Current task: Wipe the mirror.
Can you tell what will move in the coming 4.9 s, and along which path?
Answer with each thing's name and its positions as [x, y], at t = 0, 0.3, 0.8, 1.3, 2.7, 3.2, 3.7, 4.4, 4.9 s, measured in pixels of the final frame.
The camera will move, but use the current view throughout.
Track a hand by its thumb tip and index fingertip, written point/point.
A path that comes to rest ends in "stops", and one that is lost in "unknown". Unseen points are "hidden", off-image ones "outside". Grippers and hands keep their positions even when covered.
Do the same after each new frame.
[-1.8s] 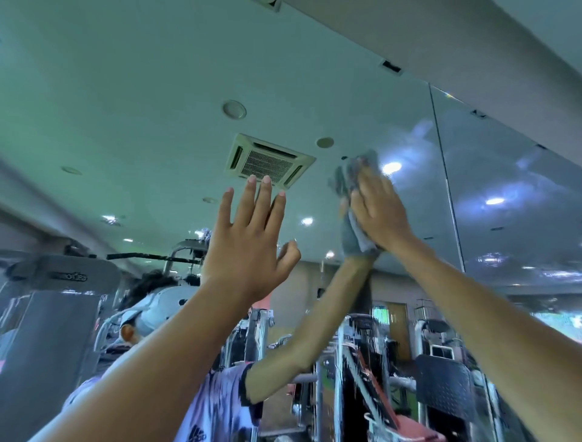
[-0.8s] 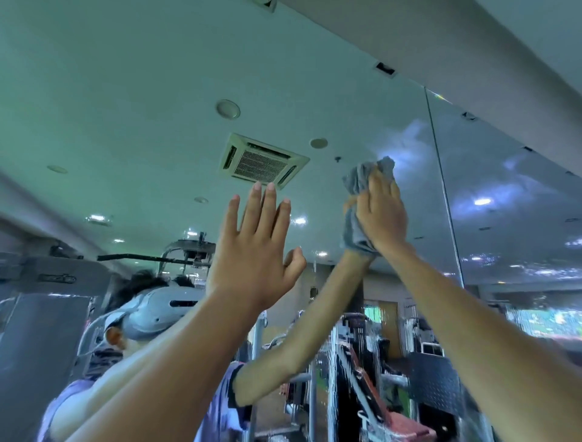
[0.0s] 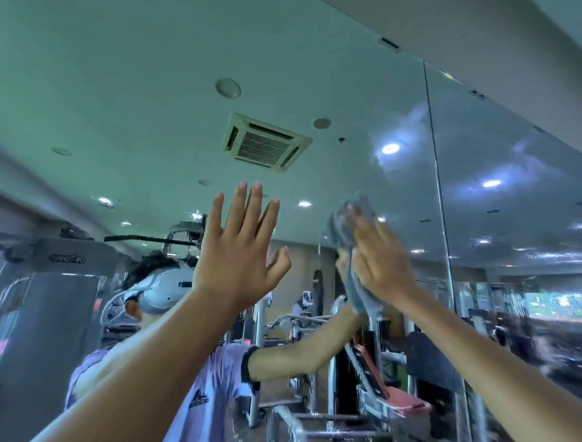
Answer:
grey cleaning cloth: [353, 244] [319, 253] [337, 288] [354, 281] [341, 318] [340, 313] [347, 307] [311, 352] [317, 374]
left hand: [281, 244]/[265, 196] [280, 253]/[267, 203] [280, 263]/[267, 214] [280, 276]/[267, 228] [282, 323]/[270, 271] [285, 338]/[268, 284] [279, 357]/[262, 302] [268, 364]/[257, 311] [262, 384]/[253, 329]
right hand: [354, 245]/[345, 209] [326, 266]/[309, 231] [341, 291]/[329, 256] [358, 275]/[340, 245] [344, 308]/[336, 275] [340, 307]/[339, 271] [348, 293]/[349, 260] [306, 360]/[299, 321] [327, 387]/[317, 348]

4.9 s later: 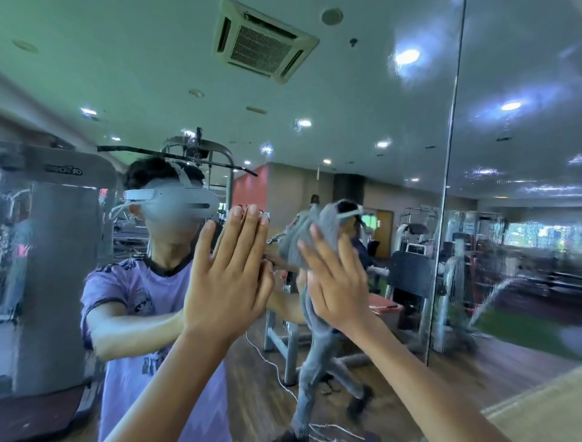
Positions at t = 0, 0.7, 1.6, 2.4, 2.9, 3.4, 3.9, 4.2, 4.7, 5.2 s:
grey cleaning cloth: [311, 255] [350, 243] [337, 277] [327, 300] [343, 306] [346, 324] [356, 317] [323, 366] [346, 369] [351, 364]
left hand: [263, 259]/[255, 213] [266, 269]/[255, 224] [267, 287]/[257, 241] [264, 290]/[257, 244] [255, 308]/[253, 265] [257, 325]/[251, 280] [254, 346]/[248, 301] [255, 362]/[246, 316] [258, 385]/[250, 339] [258, 386]/[250, 341]
right hand: [319, 265]/[312, 234] [356, 234]/[365, 209] [340, 267]/[344, 238] [332, 292]/[336, 259] [341, 305]/[341, 273] [340, 317]/[347, 285] [357, 312]/[367, 283] [328, 370]/[326, 336] [345, 374]/[346, 339] [351, 363]/[355, 333]

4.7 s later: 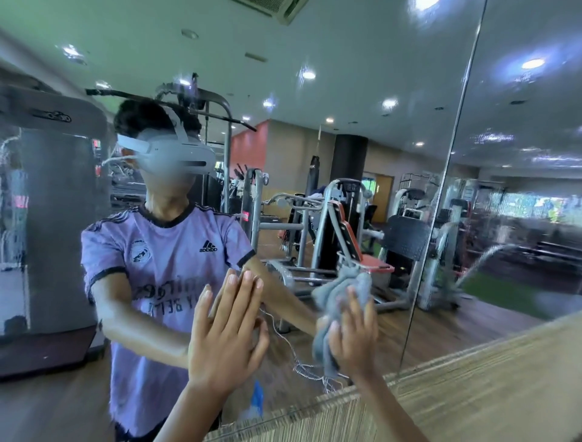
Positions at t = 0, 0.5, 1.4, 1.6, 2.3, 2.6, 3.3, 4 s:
grey cleaning cloth: [339, 308] [344, 304] [343, 306] [314, 339] [351, 320] [328, 325] [348, 203] [351, 189]
left hand: [258, 317]/[252, 276] [258, 318]/[251, 278] [258, 332]/[252, 294] [258, 332]/[252, 295] [260, 334]/[254, 295] [256, 335]/[252, 295] [268, 204]/[254, 152] [263, 194]/[257, 143]
right hand: [338, 313]/[342, 282] [344, 303]/[350, 278] [344, 307]/[356, 282] [311, 349]/[309, 323] [349, 318]/[358, 295] [328, 334]/[320, 307] [342, 205]/[351, 179] [352, 181]/[359, 150]

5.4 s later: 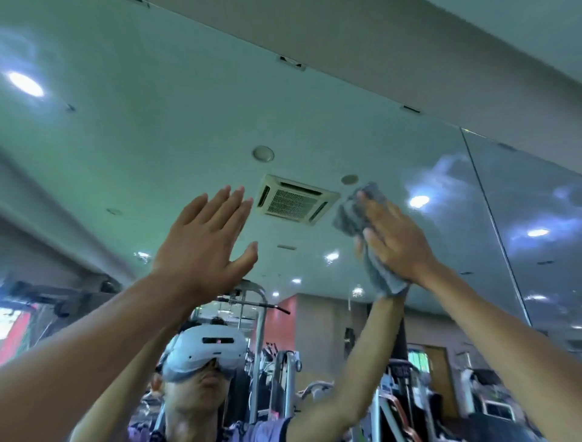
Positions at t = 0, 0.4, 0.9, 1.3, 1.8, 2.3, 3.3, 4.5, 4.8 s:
grey cleaning cloth: [369, 235] [283, 223] [286, 269] [298, 282] [287, 343] [317, 413] outside outside outside
left hand: [253, 241]/[241, 199] [241, 255]/[230, 215] [234, 276]/[223, 229] [231, 308]/[213, 253] [222, 333]/[207, 274] [211, 396]/[200, 325] outside/[192, 366] outside outside
right hand: [364, 227]/[354, 196] [278, 222]/[268, 191] [297, 267]/[284, 233] [305, 293]/[290, 257] [285, 347]/[265, 311] [322, 398]/[311, 348] outside outside outside

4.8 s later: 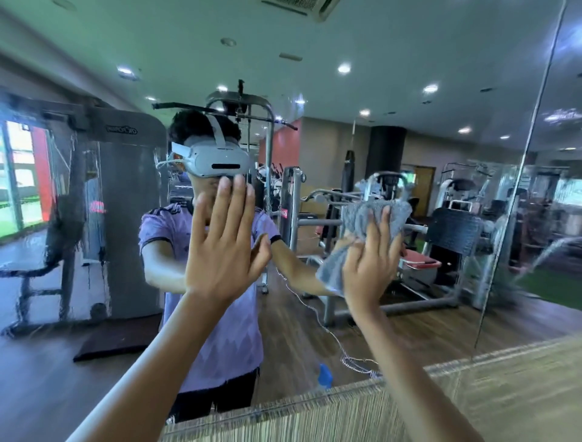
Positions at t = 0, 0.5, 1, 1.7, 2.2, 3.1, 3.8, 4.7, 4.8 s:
grey cleaning cloth: [364, 237] [344, 255] [321, 288] [401, 296] [392, 306] [351, 336] [390, 315] [359, 272] [317, 284]
left hand: [264, 230]/[242, 184] [262, 248]/[242, 206] [258, 269]/[242, 227] [262, 270]/[244, 229] [265, 291]/[256, 253] [273, 317]/[265, 280] [273, 322]/[267, 284] [265, 296]/[259, 256] [261, 274]/[253, 230]
right hand: [366, 239]/[372, 212] [331, 268]/[340, 239] [316, 302]/[309, 272] [400, 291]/[411, 273] [394, 306]/[406, 284] [349, 335]/[362, 312] [392, 315]/[410, 304] [341, 271]/[361, 255] [304, 293]/[313, 263]

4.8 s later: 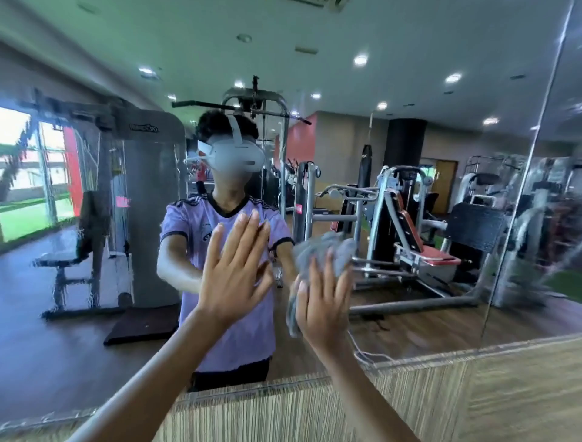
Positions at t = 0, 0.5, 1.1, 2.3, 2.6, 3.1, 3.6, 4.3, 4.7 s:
grey cleaning cloth: [320, 271] [304, 192] [363, 15] outside outside outside [235, 22] [275, 112] [248, 176]
left hand: [267, 259]/[259, 220] [247, 181]/[243, 134] outside outside outside [158, 32]/outside [155, 81]/[127, 17] [154, 135]/[135, 84] [155, 158]/[134, 107]
right hand: [307, 278]/[316, 251] [308, 200]/[304, 170] outside outside outside outside [220, 17]/outside [274, 98]/[274, 59] [256, 167]/[234, 134]

